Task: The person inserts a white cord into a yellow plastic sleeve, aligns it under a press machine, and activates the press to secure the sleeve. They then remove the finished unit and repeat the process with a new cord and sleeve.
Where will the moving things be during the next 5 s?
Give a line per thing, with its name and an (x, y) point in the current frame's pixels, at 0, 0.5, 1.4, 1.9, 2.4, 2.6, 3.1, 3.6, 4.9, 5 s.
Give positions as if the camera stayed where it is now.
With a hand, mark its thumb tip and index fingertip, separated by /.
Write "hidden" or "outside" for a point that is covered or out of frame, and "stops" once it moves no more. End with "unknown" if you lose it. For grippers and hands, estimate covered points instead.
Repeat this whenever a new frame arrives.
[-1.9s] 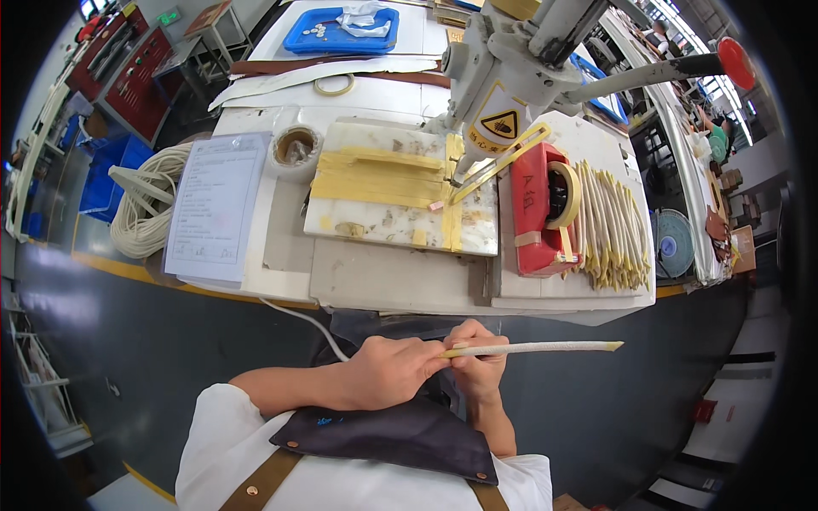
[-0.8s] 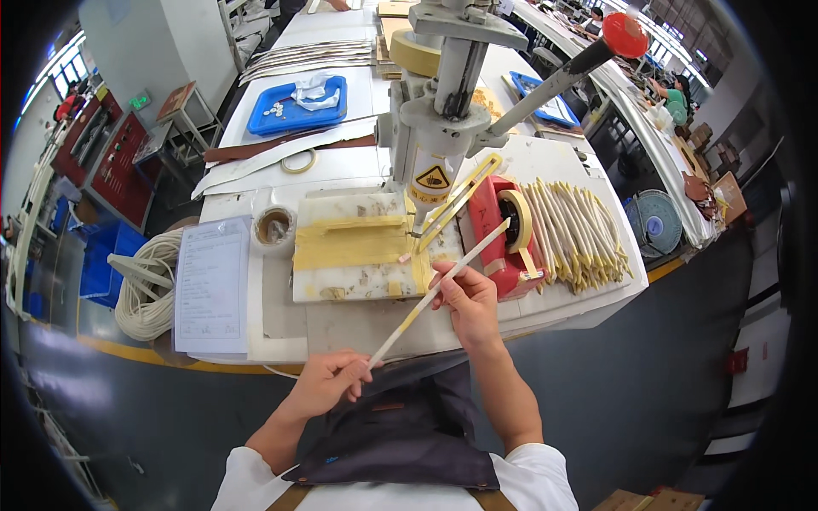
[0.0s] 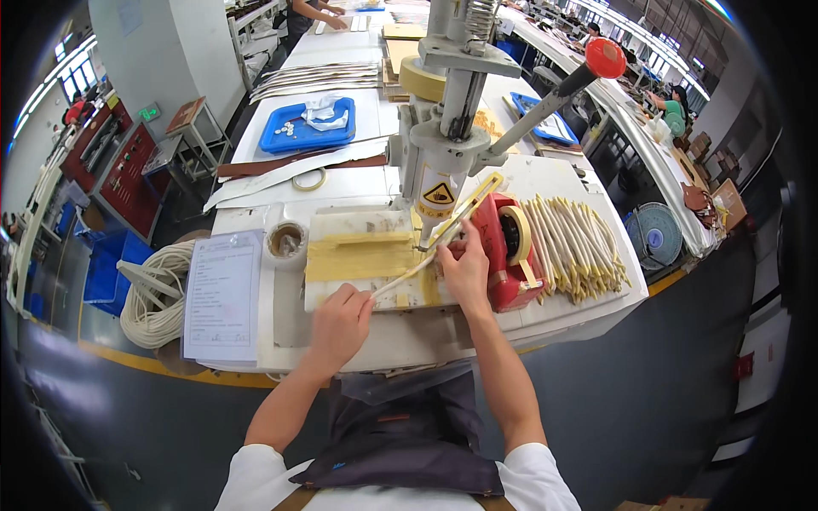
long white cord: (403, 277) (401, 274) (406, 273) (409, 271) (412, 269) (412, 270) (418, 268) (413, 272) (396, 260) (386, 262)
press lever with red knob: (557, 98) (557, 98) (557, 98) (557, 98) (557, 98) (557, 98) (557, 98) (557, 98) (558, 142) (549, 115)
left hand: (372, 302)/(370, 298) (377, 298)/(376, 291) (383, 298)/(389, 284) (386, 296)/(395, 281) (386, 300)/(397, 279) (387, 298)/(397, 279) (393, 296)/(411, 270) (390, 298)/(404, 277) (386, 287)/(392, 266) (383, 281)/(385, 261)
right hand: (443, 245)/(454, 224) (439, 237)/(450, 229) (441, 241)/(449, 236) (440, 242)/(449, 238) (439, 245)/(447, 239) (439, 246)/(446, 240) (436, 250)/(444, 241) (438, 250)/(446, 239) (657, 114)/(618, 121) (638, 53)/(584, 44)

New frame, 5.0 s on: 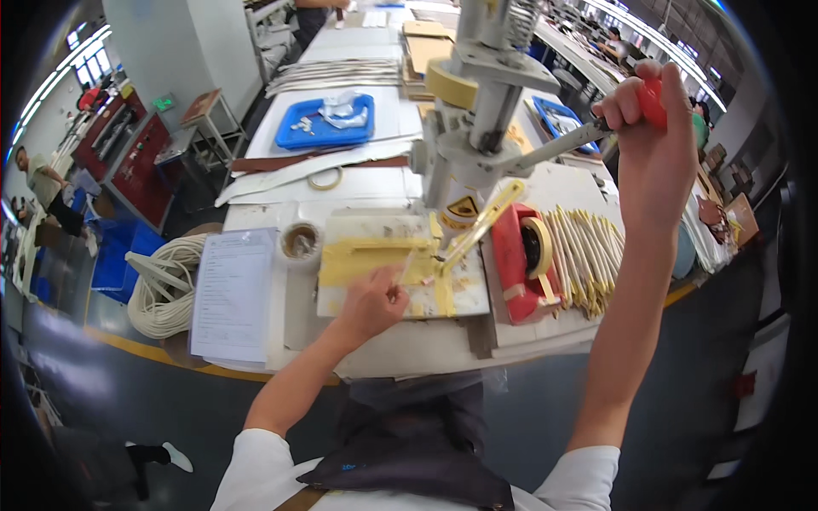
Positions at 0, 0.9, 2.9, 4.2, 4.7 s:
long white cord: (405, 270) (405, 265) (377, 323) (365, 285) (376, 285)
left hand: (401, 288)/(403, 268) (399, 282)/(399, 264) (330, 336)/(328, 324) (294, 299)/(294, 293) (307, 299)/(306, 293)
right hand: (680, 79)/(626, 62) (458, 269)/(453, 258) (427, 327)/(428, 318) (417, 298)/(423, 294) (436, 297)/(435, 282)

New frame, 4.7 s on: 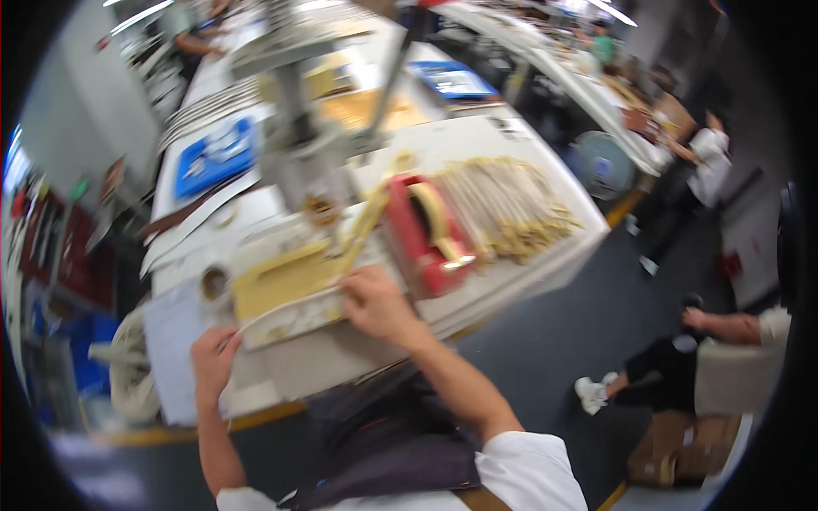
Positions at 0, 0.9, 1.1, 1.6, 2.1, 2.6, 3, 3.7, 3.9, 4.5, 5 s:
long white cord: (289, 304) (285, 309) (287, 310) (286, 312) (285, 312) (339, 339) (405, 371) (403, 319) (413, 322) (420, 341) (424, 342)
small piece of yellow tape: hidden hidden hidden hidden hidden (447, 248) (448, 235) (463, 269) (481, 277) (383, 381) (385, 382)
left hand: (236, 339)/(234, 333) (239, 344)/(236, 335) (239, 344)/(237, 336) (238, 342)/(237, 335) (238, 339)/(237, 336) (303, 394)/(306, 394) (367, 419)/(373, 416) (356, 384)/(363, 380) (362, 384)/(365, 374) (372, 389)/(370, 372) (372, 389)/(370, 375)
right hand: (348, 296)/(340, 282) (347, 297)/(344, 290) (345, 299)/(341, 293) (346, 298)/(343, 292) (345, 300)/(339, 288) (454, 251)/(458, 258) (457, 242)/(450, 248) (470, 279)/(476, 291) (487, 287)/(489, 301) (384, 388)/(398, 386) (385, 385)/(398, 381)

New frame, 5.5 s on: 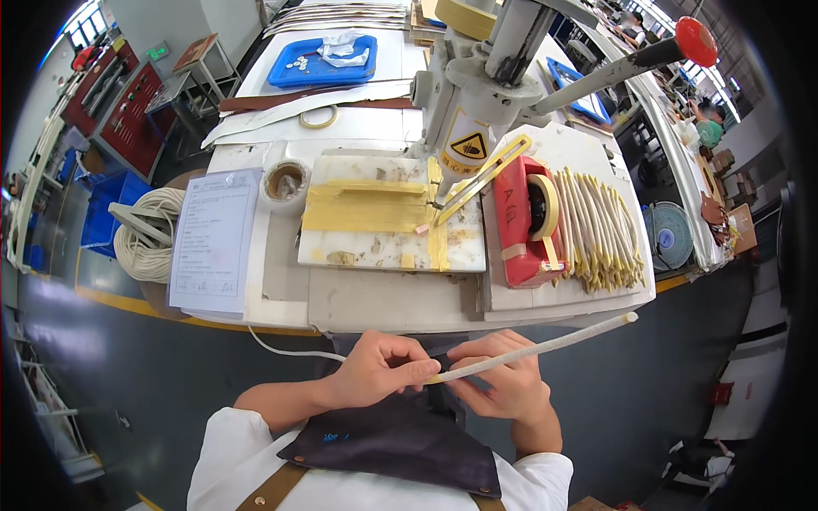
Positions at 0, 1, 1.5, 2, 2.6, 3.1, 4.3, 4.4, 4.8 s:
long white cord: (511, 356) (509, 360) (495, 360) (504, 368) (502, 354) (477, 329) (407, 230) stops
small piece of yellow tape: (433, 379) (462, 383) (449, 368) (441, 370) (440, 360) (430, 352) (430, 219) stops
left hand: (432, 367)/(432, 371) (452, 400)/(448, 422) (420, 366)/(434, 349) (436, 383)/(431, 376) (434, 370)/(429, 360) (416, 356)/(421, 363) (366, 254)/(379, 241) (365, 258)/(380, 244) (373, 258)/(390, 240)
right hand: (450, 376)/(460, 368) (456, 381)/(487, 309) (453, 384)/(452, 356) (450, 365)/(448, 362) (442, 371)/(443, 351) (459, 339)/(444, 337) (464, 188)/(478, 176) (462, 191)/(474, 179) (461, 197)/(468, 192)

